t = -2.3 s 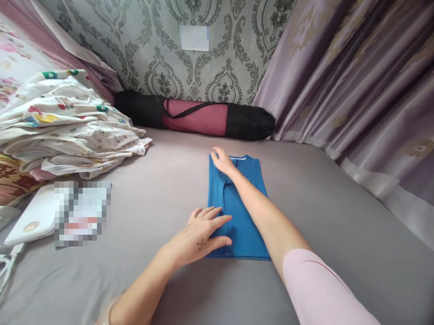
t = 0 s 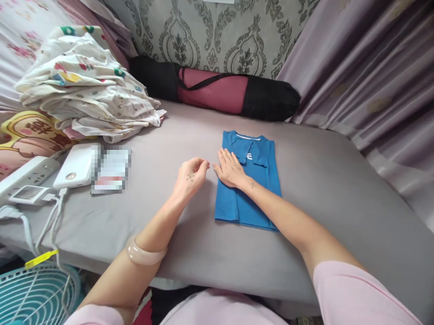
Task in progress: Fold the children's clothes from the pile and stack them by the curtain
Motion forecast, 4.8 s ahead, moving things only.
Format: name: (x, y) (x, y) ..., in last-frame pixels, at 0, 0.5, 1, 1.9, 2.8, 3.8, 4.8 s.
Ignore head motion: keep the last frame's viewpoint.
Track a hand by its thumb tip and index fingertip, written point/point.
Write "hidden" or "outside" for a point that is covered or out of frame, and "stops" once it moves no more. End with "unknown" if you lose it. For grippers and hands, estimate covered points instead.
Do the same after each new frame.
blue child's T-shirt: (248, 179) (248, 179) (248, 179) (254, 183) (256, 182) (257, 181) (255, 167)
left hand: (208, 162)/(210, 168) (208, 165)/(210, 169) (217, 171)/(217, 173) (227, 190)/(226, 190) (227, 198)/(233, 203) (230, 207)/(231, 206) (234, 172)/(223, 164)
right hand: (213, 165)/(218, 152) (211, 189)/(214, 173) (209, 219)/(208, 194) (278, 200)/(271, 199) (297, 222)/(278, 209) (293, 218)/(280, 217) (283, 185)/(278, 182)

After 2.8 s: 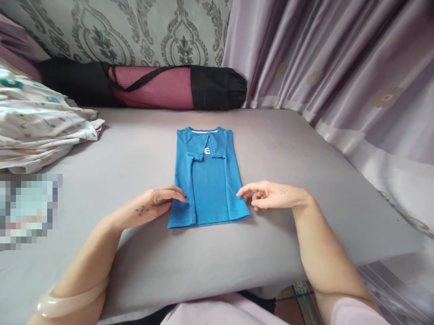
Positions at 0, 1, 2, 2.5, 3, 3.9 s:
blue child's T-shirt: (207, 177) (208, 176) (208, 161) (207, 161) (207, 160) (202, 161)
left hand: (176, 202)/(187, 205) (181, 211)/(187, 209) (184, 171)/(177, 165) (181, 176)/(184, 174) (189, 176)/(190, 166) (170, 175)/(172, 164)
right hand: (253, 206)/(237, 198) (249, 203)/(237, 205) (239, 172)/(237, 170) (239, 177)/(234, 172) (228, 175)/(225, 163) (218, 178)/(216, 162)

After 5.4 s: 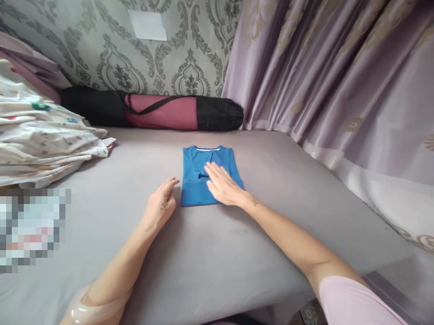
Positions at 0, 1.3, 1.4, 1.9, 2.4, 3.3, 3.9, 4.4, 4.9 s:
blue child's T-shirt: (210, 177) (214, 174) (213, 175) (213, 172) (217, 185) (214, 188) stops
left hand: (172, 191)/(181, 183) (197, 200)/(198, 199) (197, 195)/(199, 196) (187, 197)/(194, 189) (184, 199)/(186, 203) (193, 175)/(188, 179) (187, 181)/(188, 176) (179, 179)/(181, 178) (172, 178)/(175, 169)
right hand: (208, 183)/(204, 168) (225, 208)/(220, 191) (230, 204)/(220, 191) (246, 188)/(230, 183) (253, 203)/(252, 210) (238, 175)/(236, 178) (240, 177)/(240, 179) (237, 172)/(238, 173) (180, 185)/(184, 172)

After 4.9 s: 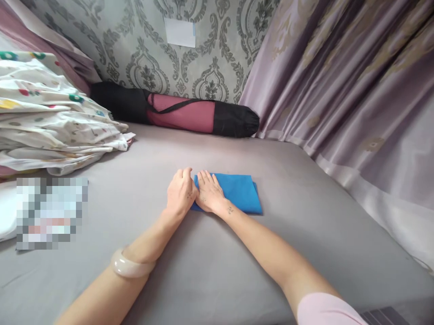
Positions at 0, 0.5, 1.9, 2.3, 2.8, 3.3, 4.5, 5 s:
blue child's T-shirt: (225, 193) (225, 193) (226, 194) (226, 193) (233, 184) (234, 192) stops
left hand: (189, 179)/(192, 171) (202, 183)/(208, 176) (206, 177)/(201, 173) (207, 179)/(199, 179) (214, 171)/(208, 160) (203, 193)/(208, 192) (206, 205)/(211, 208) (224, 182)/(225, 177)
right hand: (195, 187)/(199, 174) (213, 184)/(214, 172) (249, 181)/(247, 178) (247, 182)/(249, 185) (258, 176)/(257, 168) (268, 202)/(258, 200) (256, 211)/(248, 210) (242, 180)/(235, 174)

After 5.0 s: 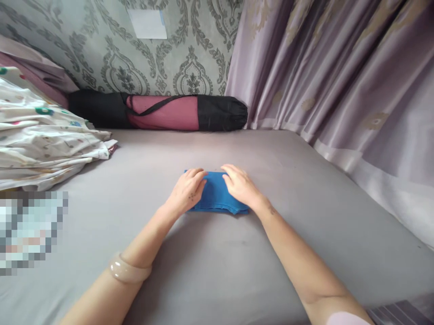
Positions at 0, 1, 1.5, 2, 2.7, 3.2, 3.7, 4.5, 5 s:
blue child's T-shirt: (216, 191) (213, 192) (213, 192) (213, 192) (213, 193) (213, 193) (265, 167) (292, 161) (298, 159)
left hand: (205, 181)/(208, 176) (198, 182)/(195, 177) (164, 167)/(175, 169) (173, 175)/(176, 173) (190, 184)/(182, 189) (198, 184)/(188, 185) (247, 162)/(243, 155) (214, 162)/(209, 157) (213, 162)/(208, 157)
right hand: (225, 178)/(219, 171) (224, 183)/(230, 173) (199, 187)/(202, 175) (179, 189)/(182, 176) (241, 185)/(247, 192) (235, 189)/(237, 188) (287, 170)/(287, 166) (315, 164)/(315, 156) (324, 162)/(317, 152)

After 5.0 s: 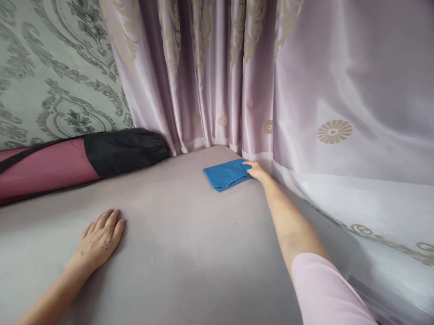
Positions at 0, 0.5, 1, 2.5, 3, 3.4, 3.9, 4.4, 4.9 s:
left hand: (120, 221)/(119, 213) (121, 221)/(118, 212) (121, 222)/(120, 212) (123, 219)/(124, 211) (115, 219)/(113, 219) (68, 256)/(82, 247) outside unknown
right hand: (249, 170)/(241, 162) (249, 167)/(245, 159) (233, 166)/(236, 163) (217, 172)/(218, 165) (194, 192)/(198, 179) (115, 260)/(124, 241) outside/(51, 290) outside/(43, 295) outside/(39, 297)

